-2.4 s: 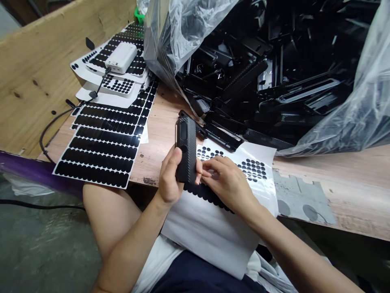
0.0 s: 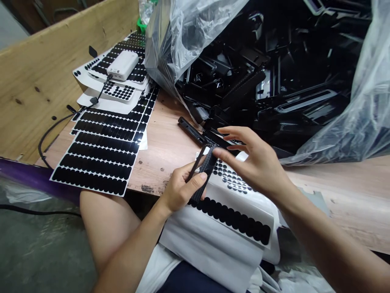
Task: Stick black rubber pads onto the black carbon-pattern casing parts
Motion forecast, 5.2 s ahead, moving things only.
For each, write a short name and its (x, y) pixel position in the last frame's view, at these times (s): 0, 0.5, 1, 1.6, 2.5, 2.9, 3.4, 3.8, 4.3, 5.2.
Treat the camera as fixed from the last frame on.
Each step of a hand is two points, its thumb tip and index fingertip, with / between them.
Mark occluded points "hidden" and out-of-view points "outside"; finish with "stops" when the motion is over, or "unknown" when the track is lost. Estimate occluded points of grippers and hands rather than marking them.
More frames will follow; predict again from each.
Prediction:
black carbon-pattern casing: (202, 173) (192, 160) (189, 156) (184, 153) (182, 151) (182, 152) (166, 149) (167, 148) (167, 148) (183, 151)
black carbon-pattern casing: (218, 139) (232, 158) (204, 174) (201, 167) (199, 165) (199, 166) (181, 158) (182, 159) (183, 158) (199, 170)
left hand: (209, 172)/(215, 170) (200, 161)/(211, 166) (208, 166)/(202, 155) (198, 159)/(202, 150) (198, 158)/(199, 150) (196, 158)/(198, 149) (174, 152)/(190, 153) (173, 152)/(190, 155) (175, 152)/(192, 158) (191, 161)/(202, 155)
right hand: (215, 146)/(216, 130) (242, 151)/(231, 162) (216, 171)/(215, 171) (224, 159)/(223, 166) (200, 166)/(207, 172) (196, 164)/(209, 173) (191, 177)/(194, 177) (193, 175)/(193, 176) (198, 171)/(198, 172) (216, 146)/(215, 150)

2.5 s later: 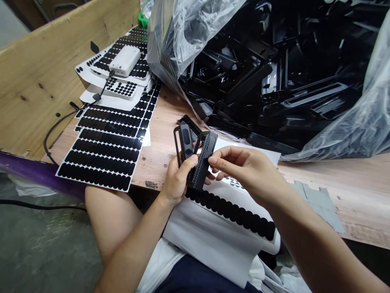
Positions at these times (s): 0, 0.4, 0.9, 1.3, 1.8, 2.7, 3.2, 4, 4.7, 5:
black carbon-pattern casing: (185, 146) (185, 147) (170, 144) (170, 143) (170, 143) (187, 146) (186, 145) (185, 147) stops
black carbon-pattern casing: (203, 160) (202, 161) (185, 153) (186, 154) (187, 153) (203, 165) stops
left hand: (202, 153)/(203, 146) (200, 153)/(202, 145) (177, 147)/(194, 148) (177, 148)/(193, 151) (179, 147)/(195, 153) (195, 156)/(206, 151) (196, 155)/(205, 147) (197, 156)/(205, 144) (197, 155)/(204, 146) (208, 163)/(206, 151)
right hand: (204, 160)/(211, 167) (200, 158)/(213, 168) (194, 173)/(197, 173) (196, 171)/(196, 171) (201, 167)/(202, 168) (221, 140)/(220, 145) (217, 140)/(218, 145) (216, 139)/(217, 144) (215, 143)/(217, 147) (210, 130)/(211, 118)

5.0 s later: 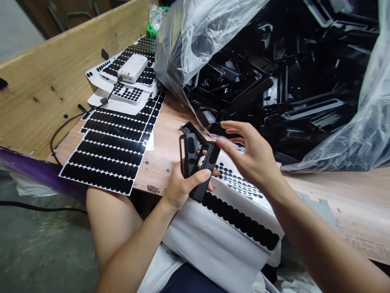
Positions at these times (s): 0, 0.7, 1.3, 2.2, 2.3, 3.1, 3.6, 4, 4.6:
black carbon-pattern casing: (189, 155) (172, 153) (173, 152) (180, 151) stops
black carbon-pattern casing: (205, 171) (189, 158) (187, 152) (191, 148) (192, 148) (191, 149) stops
black carbon-pattern casing: (194, 132) (225, 157) (216, 160) (204, 168) (204, 168) (204, 168) stops
left hand: (212, 170)/(209, 157) (193, 154)/(197, 156) (199, 161)/(196, 161) (202, 156)/(206, 160) (202, 155)/(206, 161) (200, 157)/(207, 165) (202, 157)/(203, 158) (201, 157)/(200, 156) (198, 156)/(202, 158)
right hand: (214, 138)/(215, 126) (226, 173)/(213, 171) (244, 157)/(225, 164) (226, 165)/(225, 169) (227, 165)/(222, 170) (225, 165)/(224, 171) (207, 168)/(213, 175) (204, 169)/(211, 174) (203, 171)/(210, 174)

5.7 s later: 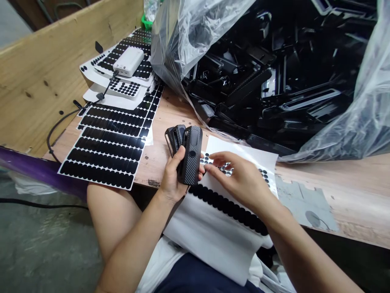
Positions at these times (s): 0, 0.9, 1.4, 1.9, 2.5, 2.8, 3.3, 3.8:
black carbon-pattern casing: (172, 142) (178, 142) (182, 144) stops
black carbon-pattern casing: (180, 139) (188, 141) (192, 143) stops
black carbon-pattern casing: (191, 155) (198, 163) (201, 164) stops
oval black rubber pad: hidden hidden (247, 141) (217, 147) (215, 148) (214, 150) (213, 152) (210, 152)
left hand: (185, 141)/(198, 152) (191, 150)/(206, 165) (197, 148)/(205, 160) (203, 150)/(207, 161) stops
right hand: (205, 163)/(208, 159) (202, 163)/(204, 164) (244, 136)/(241, 142) (220, 141)/(225, 150) (218, 143)/(220, 147) (217, 145)/(218, 148) (215, 146)/(218, 145) (212, 150)/(222, 124)

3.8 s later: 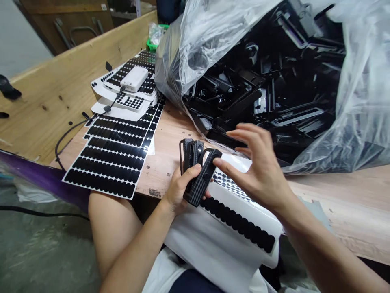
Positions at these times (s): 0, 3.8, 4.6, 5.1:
white sheet of oval black pads: (224, 233) hidden outside hidden

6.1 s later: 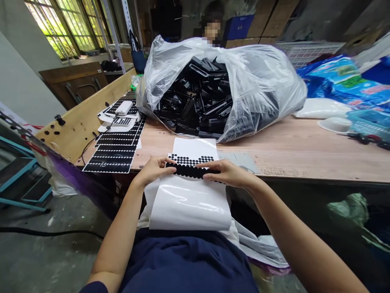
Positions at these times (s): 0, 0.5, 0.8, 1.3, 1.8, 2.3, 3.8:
white sheet of oval black pads: (190, 187) (185, 166) (185, 151) (186, 152) (186, 152) (186, 152) (189, 156)
black carbon-pattern casing: hidden hidden hidden hidden (188, 140) (177, 147) (183, 130)
left hand: (179, 169)/(176, 165) (171, 150)/(168, 149) (193, 153)/(191, 159) (174, 140)/(180, 148) (178, 139)/(183, 148) (176, 141)/(180, 148) (195, 155)/(198, 157)
right hand: (202, 177)/(194, 167) (197, 163)/(193, 158) (195, 153)/(194, 148) (212, 103)/(207, 103) (202, 136)/(195, 137) (186, 150)/(187, 149) (192, 135)/(186, 137)

